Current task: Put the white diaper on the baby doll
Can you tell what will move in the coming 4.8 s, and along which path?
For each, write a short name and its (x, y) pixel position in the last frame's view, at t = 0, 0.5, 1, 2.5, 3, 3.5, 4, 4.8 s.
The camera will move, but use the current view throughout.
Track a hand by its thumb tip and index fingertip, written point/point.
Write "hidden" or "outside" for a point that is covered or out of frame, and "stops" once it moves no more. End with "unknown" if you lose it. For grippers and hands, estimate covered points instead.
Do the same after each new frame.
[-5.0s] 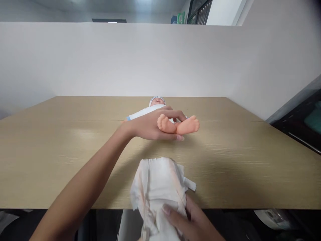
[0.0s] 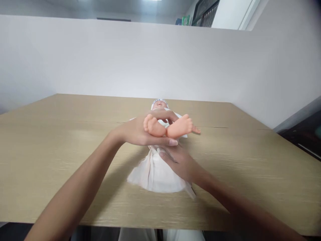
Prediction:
baby doll in white outfit: (161, 125) (163, 127) (160, 131) (159, 136) stops
white diaper: (160, 164) (162, 163) (162, 163) (160, 132) (159, 133) (159, 139) (159, 143) (159, 145)
left hand: (177, 145)/(179, 131) (170, 162)/(177, 141) (127, 174)/(150, 165) (155, 114)/(150, 122) unknown
right hand: (161, 155)/(155, 145) (179, 155)/(174, 137) (191, 168)/(179, 169) (169, 119)/(167, 122) (171, 125)/(172, 124) (183, 136)/(185, 135) (183, 140)/(188, 142) (183, 128)/(187, 136)

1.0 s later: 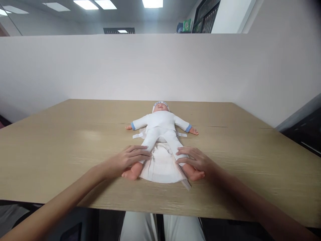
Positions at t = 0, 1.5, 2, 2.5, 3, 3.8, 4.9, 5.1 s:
white diaper: (161, 157) (161, 131) (160, 133) (160, 138) (160, 141) (160, 143) (159, 137) (159, 138)
left hand: (131, 168)/(151, 160) (156, 115)/(152, 123) unknown
right hand: (189, 164)/(178, 164) (169, 119)/(167, 123) (171, 125)/(172, 124) (182, 135)/(184, 134) (183, 139)/(188, 141) (182, 127)/(186, 135) (174, 133)/(168, 126) (173, 134)/(166, 126)

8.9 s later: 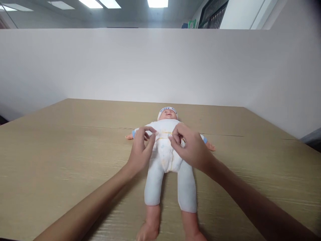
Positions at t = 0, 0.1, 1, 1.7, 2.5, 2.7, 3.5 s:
left hand: (154, 136)/(156, 135) (160, 153)/(163, 155) (168, 166)/(165, 169) (165, 163)/(154, 153) (161, 152)/(162, 156) (162, 153)/(162, 156) (153, 150)/(154, 154)
right hand: (172, 142)/(181, 145) (172, 166)/(185, 169) (177, 176)/(176, 170) (183, 163)/(189, 163) (176, 163)/(182, 169) (177, 163)/(182, 168) (189, 157)/(189, 159)

